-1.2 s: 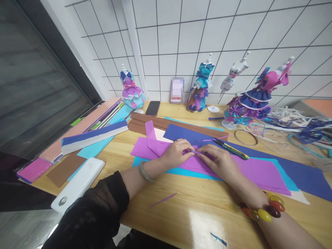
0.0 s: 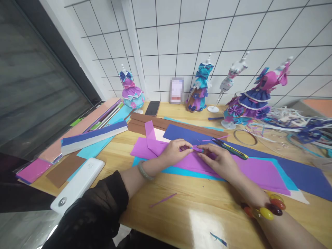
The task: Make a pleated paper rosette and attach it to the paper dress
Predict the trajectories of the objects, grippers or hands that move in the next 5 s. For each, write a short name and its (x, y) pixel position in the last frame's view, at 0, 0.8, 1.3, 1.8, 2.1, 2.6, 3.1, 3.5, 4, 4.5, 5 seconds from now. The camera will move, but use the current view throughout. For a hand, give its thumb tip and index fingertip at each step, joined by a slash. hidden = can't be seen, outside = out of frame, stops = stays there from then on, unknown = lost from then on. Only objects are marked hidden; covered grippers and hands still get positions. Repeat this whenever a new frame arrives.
small pleated multicolour paper piece: (196, 148) (192, 148) (193, 150) (194, 151) (194, 151) (195, 151) (195, 152) (195, 151) (194, 152) (194, 152) (189, 143)
left hand: (192, 150)/(194, 150) (195, 153)/(196, 146) (194, 153)/(194, 151) (194, 154)/(194, 153) (193, 154)/(194, 153) (192, 153)/(193, 154) (193, 155)/(194, 155) (194, 155)/(196, 153) (194, 155)/(194, 156) (193, 155)/(193, 156) (187, 145)/(188, 146)
right hand: (200, 154)/(196, 148) (200, 154)/(196, 152) (200, 155)/(196, 151) (200, 155)/(196, 153) (198, 156)/(196, 147) (203, 147)/(201, 140) (199, 156)/(195, 154) (199, 155)/(196, 155) (199, 156)/(194, 155) (199, 155)/(195, 155) (209, 147)/(205, 141)

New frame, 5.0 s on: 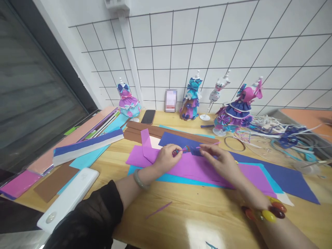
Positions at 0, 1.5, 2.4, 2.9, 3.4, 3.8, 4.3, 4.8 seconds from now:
small pleated multicolour paper piece: (183, 150) (185, 147) (176, 141) (181, 143) (183, 145) (186, 148) (180, 143) (175, 141)
thin roll of double-sided tape: (234, 144) (231, 139) (199, 151) (198, 150) (198, 151) (197, 151) (196, 152) hidden
left hand: (181, 153)/(182, 153) (183, 151)/(182, 151) (176, 145)/(176, 144) (180, 148)/(180, 147) (182, 150)/(182, 149) (184, 154)/(184, 152) (180, 148)/(180, 147) (178, 143)/(174, 144)
right hand: (202, 154)/(198, 149) (236, 140)/(235, 146) (210, 146)/(209, 151) (212, 145)/(209, 151) (205, 150)/(207, 144) (192, 160)/(189, 159) (196, 160)/(192, 158) (201, 158)/(195, 156)

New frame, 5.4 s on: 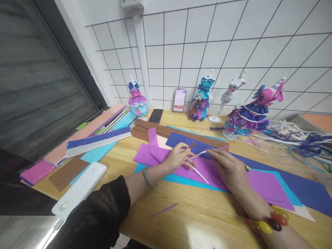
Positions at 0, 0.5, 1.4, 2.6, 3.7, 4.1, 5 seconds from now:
small pleated multicolour paper piece: (191, 146) (193, 146) (194, 147) (199, 151) (196, 150) (198, 151) (195, 150)
white strip of tape: (190, 164) (192, 160) (196, 159) (199, 166) (197, 163) (196, 166) (195, 167)
left hand: (192, 149)/(188, 148) (194, 151)/(191, 150) (195, 152)/(192, 151) (198, 156)/(195, 155) (197, 154)/(193, 152) (198, 157)/(196, 155) (197, 154)/(193, 153)
right hand: (214, 159)/(206, 153) (211, 156)/(206, 152) (207, 160)/(204, 148) (209, 160)/(205, 158) (210, 160)/(205, 154) (205, 163)/(199, 161) (203, 165)/(197, 163)

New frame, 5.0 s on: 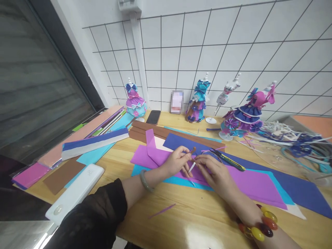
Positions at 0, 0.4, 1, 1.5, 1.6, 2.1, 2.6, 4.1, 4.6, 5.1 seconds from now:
small pleated multicolour paper piece: (192, 151) (192, 151) (196, 154) (197, 157) stops
white strip of tape: (191, 168) (198, 171) (198, 174) (205, 170) (207, 172) (209, 163) (192, 148) stops
left hand: (193, 155)/(190, 154) (192, 154)/(190, 154) (194, 157)/(193, 158) (193, 160)/(196, 159) (193, 161)/(196, 159) (194, 163)/(197, 161) (197, 163)/(198, 162) (193, 164)/(195, 162) (196, 160)/(196, 161) (193, 158)/(194, 162)
right hand: (199, 166)/(193, 163) (200, 162)/(197, 164) (197, 163)/(194, 164) (198, 162)/(199, 165) (198, 162)/(199, 166) (198, 163)/(200, 167) (197, 162)/(201, 167) (196, 160)/(200, 169) (197, 161)/(199, 168) (196, 162)/(196, 161)

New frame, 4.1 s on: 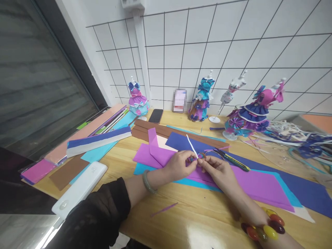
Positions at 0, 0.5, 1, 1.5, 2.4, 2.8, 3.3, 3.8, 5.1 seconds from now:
small pleated multicolour paper piece: (201, 157) (201, 157) (199, 157) (200, 158) (200, 157) (200, 157) (199, 160) (199, 167) (196, 173)
white strip of tape: (192, 147) (193, 148) (194, 146) (194, 145) (192, 145) (193, 147) (197, 153) (198, 155) (197, 174)
left hand: (196, 163)/(198, 162) (199, 160)/(199, 161) (196, 158)/(197, 161) (198, 158)/(197, 162) (198, 157)/(197, 161) (197, 157)/(197, 162) (197, 162)/(198, 165) (197, 167)/(196, 170) (201, 168)/(200, 171)
right hand: (199, 160)/(203, 169) (200, 161)/(202, 168) (198, 162)/(199, 161) (198, 162)/(199, 163) (198, 162)/(198, 165) (199, 162)/(197, 162) (200, 164)/(197, 156) (199, 170)/(197, 166) (198, 175)/(197, 175)

